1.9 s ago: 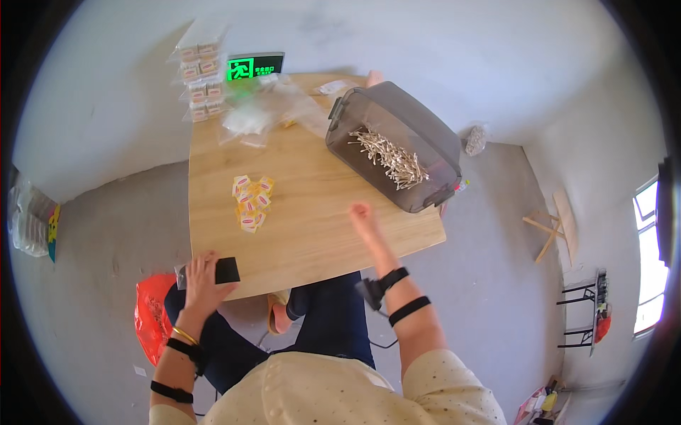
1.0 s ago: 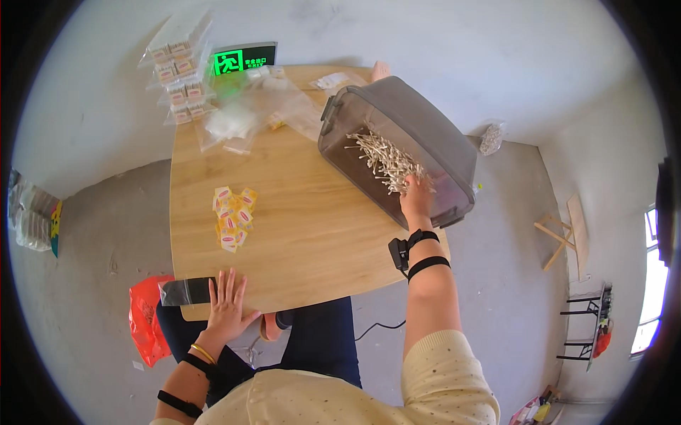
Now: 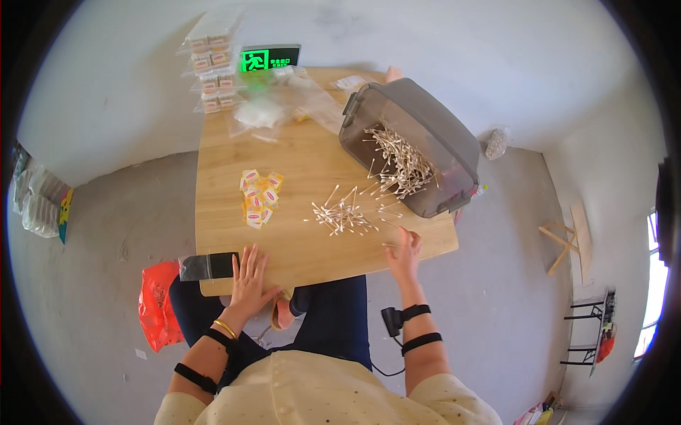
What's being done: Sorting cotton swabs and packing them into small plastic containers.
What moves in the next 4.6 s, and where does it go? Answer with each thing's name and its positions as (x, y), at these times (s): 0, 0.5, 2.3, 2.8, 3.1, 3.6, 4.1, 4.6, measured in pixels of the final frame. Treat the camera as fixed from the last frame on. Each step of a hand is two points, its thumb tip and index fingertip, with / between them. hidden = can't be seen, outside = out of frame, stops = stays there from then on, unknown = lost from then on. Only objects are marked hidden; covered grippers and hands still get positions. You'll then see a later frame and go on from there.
bunch of cotton swabs: (343, 216) (343, 216) (332, 227) (334, 227) (332, 231) (330, 233) (319, 238) (316, 243)
left hand: (280, 289)/(268, 254) (311, 270)/(309, 237) (306, 274)/(304, 245) (309, 267)/(302, 235) (304, 271)/(297, 240) (306, 275)/(305, 245) (310, 269)/(304, 234) (302, 275)/(305, 243)
right hand: (387, 244)/(396, 227) (337, 246)/(340, 242) (302, 231)/(304, 227) (343, 260)/(346, 253) (343, 239)/(340, 229) (328, 226)/(329, 224) (323, 235)/(318, 224) (339, 230)/(340, 226)

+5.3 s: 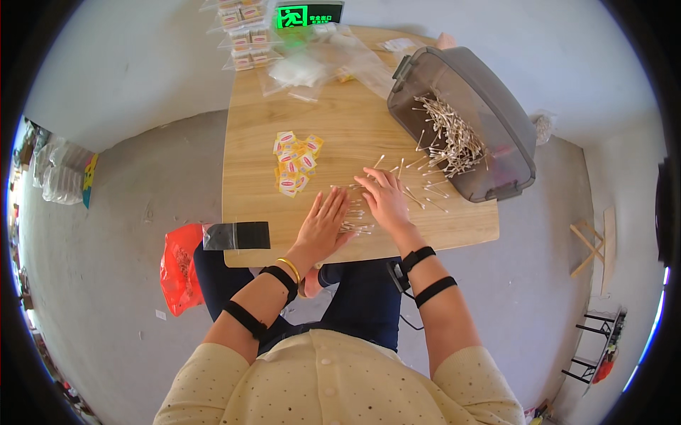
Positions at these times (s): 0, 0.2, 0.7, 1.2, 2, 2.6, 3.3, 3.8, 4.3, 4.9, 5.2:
bunch of cotton swabs: (354, 212) (353, 216) (349, 212) (348, 220) (340, 217) (343, 217) (341, 211) stops
left hand: (353, 233)/(346, 197) (351, 236)/(346, 200) (356, 228)/(342, 188) (351, 248)/(345, 207) (346, 238)/(342, 202) (352, 241)/(344, 201) (350, 232)/(344, 193) (330, 246)/(317, 201) (342, 231)/(316, 193) (321, 254)/(312, 226) (322, 254)/(314, 228)
right hand: (366, 191)/(363, 182) (371, 181)/(370, 177) (383, 209)/(385, 196) (366, 217)/(366, 200) (346, 213)/(349, 192) (368, 209)/(371, 190) (353, 196)/(355, 176) (384, 218)/(382, 199) (359, 211)/(360, 195) (344, 236)/(341, 224) (346, 234)/(343, 224)

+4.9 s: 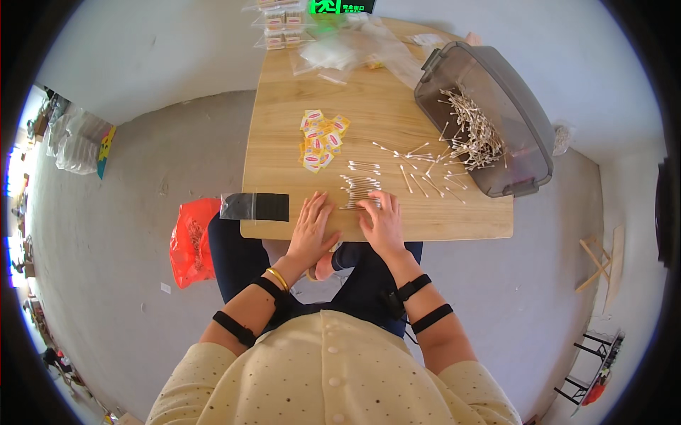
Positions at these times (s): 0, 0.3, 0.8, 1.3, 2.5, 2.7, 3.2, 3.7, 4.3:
single cotton swab: hidden hidden hidden (353, 221) (355, 215) (355, 216) (339, 217) (320, 234) (322, 247)
left hand: (338, 234)/(333, 205) (340, 234)/(334, 206) (341, 234)/(337, 206) (345, 228)/(338, 210) (346, 236)/(355, 217) (345, 235)/(352, 215) (334, 213)/(333, 209) (313, 238)/(315, 228) (309, 251)/(313, 242)
right hand: (363, 217)/(361, 205) (365, 216)/(363, 205) (367, 209)/(364, 200) (372, 217)/(371, 212) (364, 214)/(365, 211) (363, 212)/(364, 210) (345, 221)/(346, 216) (333, 239)/(323, 249) (332, 243)/(321, 249)

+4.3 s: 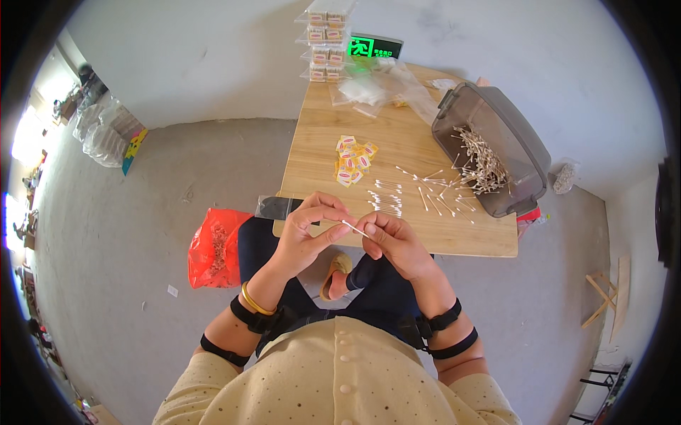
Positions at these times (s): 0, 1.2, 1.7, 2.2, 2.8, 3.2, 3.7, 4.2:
bunch of cotton swabs: (385, 203) (385, 203) (385, 203) (386, 205) (383, 208) (380, 211) (380, 214) (380, 217)
left hand: (346, 231)/(350, 222) (217, 252)/(201, 240) (348, 243)/(346, 229) (363, 243)/(359, 224) stops
right hand: (366, 226)/(355, 233) (363, 222)/(359, 226) (399, 233)/(399, 228) (392, 230)/(387, 220) (391, 226)/(385, 215) (391, 221)/(385, 211) (390, 216)/(385, 208) (395, 215)/(388, 207)

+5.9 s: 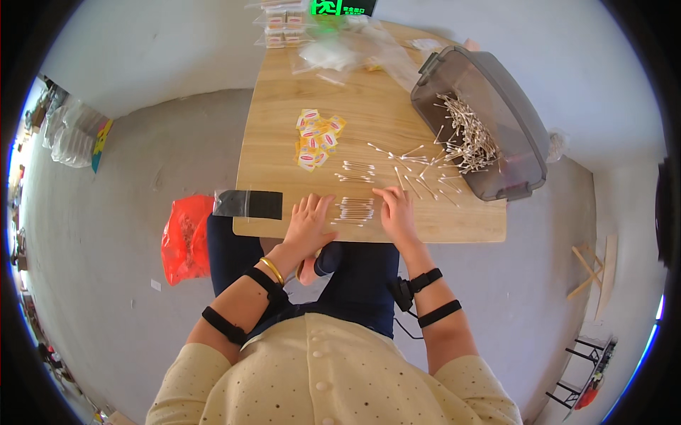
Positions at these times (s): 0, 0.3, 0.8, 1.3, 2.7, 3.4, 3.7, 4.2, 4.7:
bunch of cotton swabs: (355, 209) (354, 209) (348, 211) (349, 210) (314, 199) (314, 200) (316, 200) (270, 202) (261, 202)
yellow and white paper label: hidden hidden hidden hidden (306, 201) (308, 200) (309, 199) (262, 201) (253, 201)
left hand: (334, 234)/(333, 198) (348, 222)/(342, 184) (355, 234)/(334, 194) (324, 214)/(313, 182) (300, 194)/(296, 198) (278, 192)/(268, 192) (251, 211)/(239, 208) (259, 206)/(251, 208) (253, 206)/(246, 212)
right hand: (382, 206)/(374, 191) (355, 232)/(373, 196) (339, 229)/(360, 194) (337, 227)/(360, 193) (303, 217)/(323, 182) (302, 217)/(321, 182) (305, 216)/(323, 182) (267, 217)/(276, 186) (262, 215)/(269, 185)

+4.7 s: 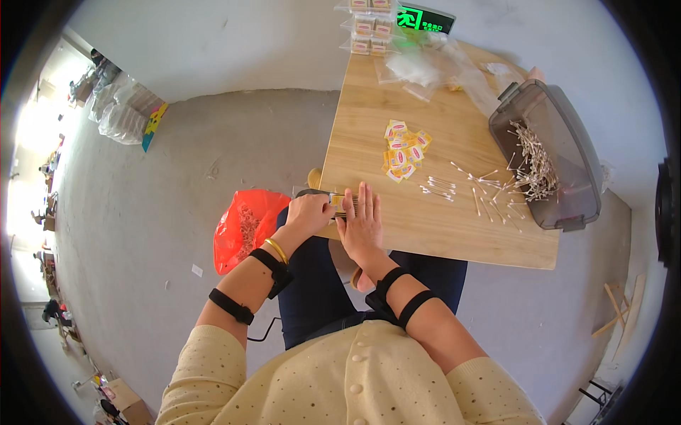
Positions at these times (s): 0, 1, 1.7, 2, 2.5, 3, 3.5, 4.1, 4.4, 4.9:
bunch of cotton swabs: (343, 205) (320, 204) stops
yellow and white paper label: (337, 203) (319, 203) stops
small bunch of cotton swabs: (439, 188) (439, 188) (439, 188) (438, 188) (437, 191) (434, 189) (439, 199) (445, 205) stops
single cotton swab: hidden hidden hidden hidden hidden hidden (469, 197) (490, 211) (459, 199) hidden
left hand: (330, 208)/(321, 213) (327, 207)/(307, 194) (374, 212)/(367, 184) (420, 226)/(420, 196) (428, 220)/(428, 189) (427, 222)/(428, 189) (432, 223)/(435, 191) (433, 229)/(439, 196) stops
right hand: (338, 218)/(349, 189) (323, 227)/(344, 191) (433, 216)/(440, 196) (431, 218)/(438, 199) (451, 208)/(454, 195) (442, 198)/(443, 185) (472, 210)/(478, 205) (490, 216)/(496, 212) (463, 207)/(466, 205) (505, 226)/(511, 220)

